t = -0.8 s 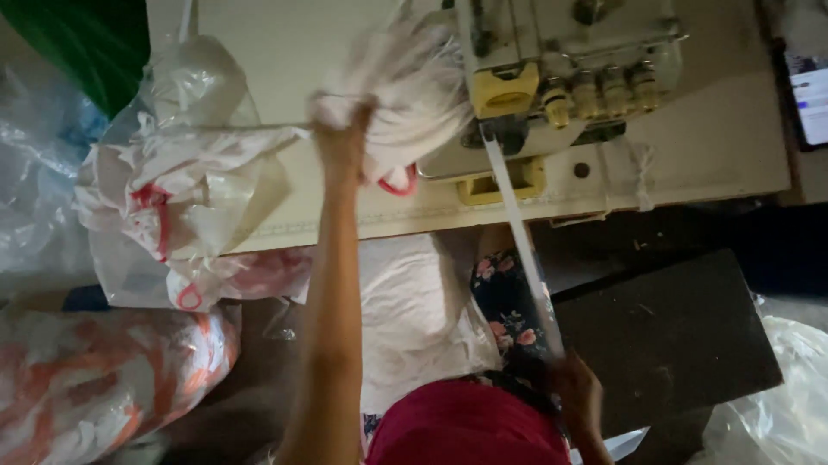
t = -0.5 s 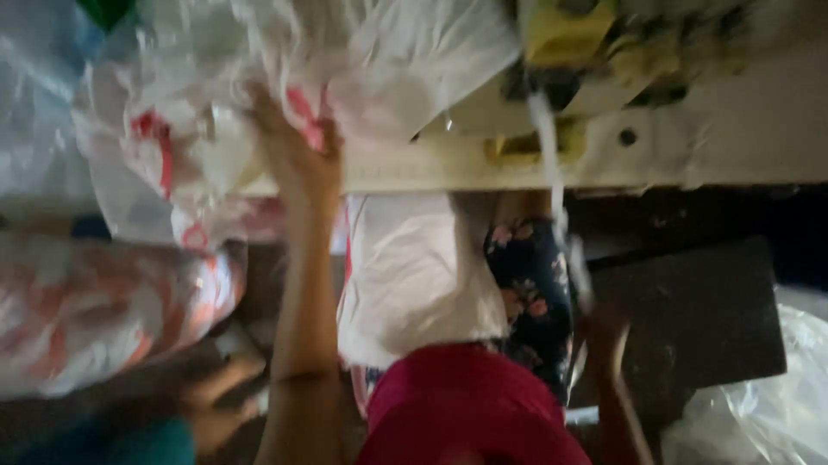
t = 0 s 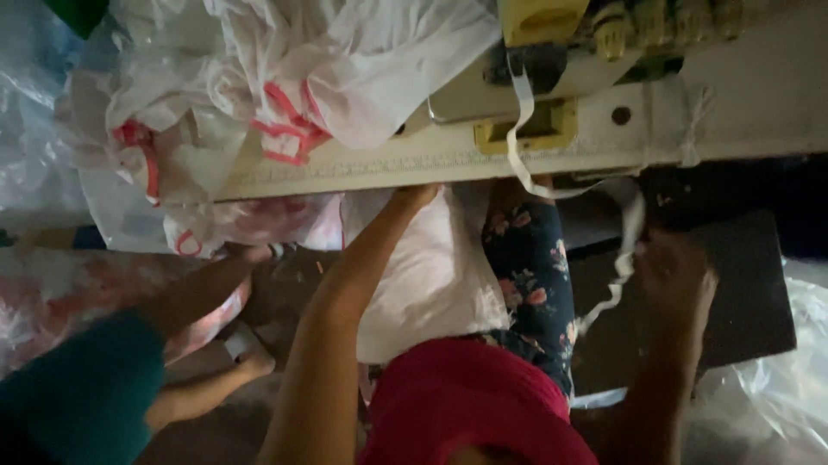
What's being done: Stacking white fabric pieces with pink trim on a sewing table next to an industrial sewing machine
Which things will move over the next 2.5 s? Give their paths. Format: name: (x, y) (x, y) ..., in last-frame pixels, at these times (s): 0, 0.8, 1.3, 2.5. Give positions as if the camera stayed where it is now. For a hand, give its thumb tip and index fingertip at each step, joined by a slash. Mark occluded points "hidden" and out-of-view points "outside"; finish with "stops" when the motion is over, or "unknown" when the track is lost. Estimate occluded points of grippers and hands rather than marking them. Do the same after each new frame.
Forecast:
white elastic strip: (618, 190) (618, 190) (559, 133) (516, 196)
flat white fabric piece: (427, 274) (427, 217) (434, 187) (444, 193)
left hand: (447, 208)/(450, 213) (459, 47)/(458, 45) (491, 122)/(499, 102) (335, 243)/(329, 253)
right hand: (646, 244)/(644, 242) (458, 290)/(484, 290) (560, 143)/(538, 172) (525, 288)/(513, 284)

